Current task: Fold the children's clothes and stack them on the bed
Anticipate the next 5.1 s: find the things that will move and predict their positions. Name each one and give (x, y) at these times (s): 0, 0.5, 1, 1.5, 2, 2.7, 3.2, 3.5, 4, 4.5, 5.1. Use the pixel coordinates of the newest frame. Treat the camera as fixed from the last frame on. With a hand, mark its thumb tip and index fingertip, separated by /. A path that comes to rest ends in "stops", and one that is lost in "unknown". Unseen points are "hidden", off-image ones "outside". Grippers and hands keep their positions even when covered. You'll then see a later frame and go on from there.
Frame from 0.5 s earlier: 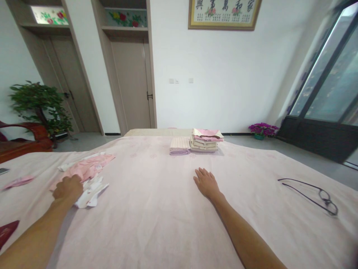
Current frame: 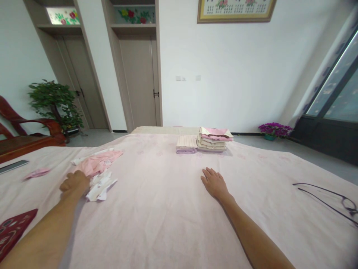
pink children's pants: (95, 164) (132, 159) (181, 178) (182, 178) (184, 177) (198, 180) (198, 181) (207, 187) (205, 189) (206, 185) (203, 185)
left hand: (90, 175)/(82, 178) (137, 156)/(135, 157) (158, 173)/(158, 171) (166, 178)/(166, 180) (164, 172)/(162, 176) (165, 179)/(166, 174) (162, 176)/(163, 178) (150, 176)/(149, 179) (178, 167)/(177, 167) (159, 153)/(158, 149) (148, 183)/(145, 183)
right hand: (203, 177)/(203, 170) (204, 177)/(204, 170) (206, 176)/(204, 172) (203, 175)/(199, 170) (207, 169)/(205, 170) (216, 164)/(212, 169) (221, 169)/(222, 162) (257, 169)/(249, 169) (236, 176)/(233, 173) (246, 168)/(246, 162) (239, 180)/(237, 177)

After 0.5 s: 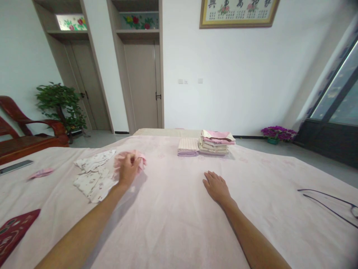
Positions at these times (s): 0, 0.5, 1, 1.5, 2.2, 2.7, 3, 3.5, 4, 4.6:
pink children's pants: (134, 161) (182, 181) (184, 181) (186, 180) (199, 183) (200, 184) (208, 190) (207, 192) (208, 189) (205, 189)
left hand: (139, 158)/(137, 159) (159, 175)/(160, 173) (167, 181)/(167, 183) (165, 175)/(164, 178) (166, 182)/(167, 177) (164, 179)/(165, 180) (151, 178)/(150, 181) (180, 170)/(178, 170) (161, 155)/(160, 151) (150, 185)/(146, 185)
right hand: (205, 180)/(205, 174) (208, 180)/(206, 175) (205, 178)/(201, 174) (209, 173)/(207, 174) (218, 168)/(213, 173) (223, 172)/(224, 165) (261, 173)/(252, 173) (239, 180)/(236, 177) (249, 172)/(249, 166) (241, 184)/(239, 181)

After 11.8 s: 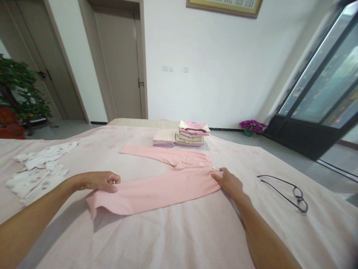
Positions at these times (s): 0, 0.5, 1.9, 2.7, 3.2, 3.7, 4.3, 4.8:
left hand: (115, 193)/(112, 190) (125, 187)/(128, 182) (170, 210)/(179, 192) (129, 206)/(140, 188) (123, 189)/(128, 175) stops
right hand: (214, 173)/(221, 171) (217, 169)/(223, 167) (196, 176)/(198, 166) (197, 175)/(199, 166) (197, 175)/(198, 167) (207, 173)/(201, 169) stops

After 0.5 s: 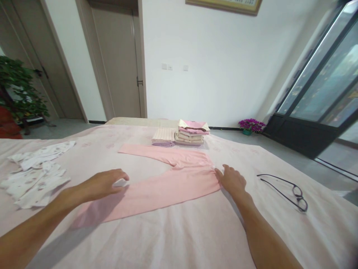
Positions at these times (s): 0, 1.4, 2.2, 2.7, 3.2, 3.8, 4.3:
left hand: (123, 187)/(127, 182) (169, 211)/(178, 192) (127, 207)/(139, 188) (122, 189)/(127, 175) stops
right hand: (217, 169)/(223, 166) (196, 175)/(197, 165) (197, 175)/(199, 166) (197, 175)/(198, 167) (206, 173)/(201, 169) stops

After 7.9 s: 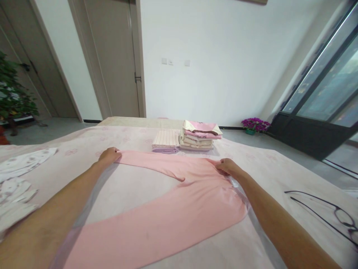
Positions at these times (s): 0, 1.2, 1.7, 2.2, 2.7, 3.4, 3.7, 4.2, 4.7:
pink children's pants: (176, 205) (164, 219) (165, 220) (163, 217) (159, 193) (160, 190) (161, 190) (161, 190) (169, 189)
left hand: (121, 156)/(120, 155) outside (30, 260)/outside (66, 237)/(53, 243) (76, 190)/(76, 178) (135, 207)/(136, 207) (137, 206)/(135, 211) (136, 210)/(134, 214) (165, 169)/(164, 170)
right hand: (216, 168)/(220, 169) (243, 195)/(243, 187) (252, 190)/(245, 187) (228, 185)/(232, 183) (228, 172)/(229, 165) (201, 203)/(201, 207) (200, 202)/(201, 208) (206, 203)/(207, 207) (209, 182)/(206, 170)

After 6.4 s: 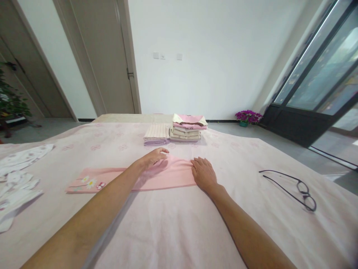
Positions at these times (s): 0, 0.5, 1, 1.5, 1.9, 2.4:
left hand: (168, 158)/(169, 154) (165, 158)/(168, 157) (172, 170)/(175, 163) (163, 182)/(168, 169) (150, 186)/(156, 172) (71, 172)/(77, 167)
right hand: (193, 166)/(191, 161) (193, 167)/(191, 161) (193, 167)/(197, 157) (191, 172)/(190, 158) (188, 174)/(188, 162) (189, 173)/(188, 162)

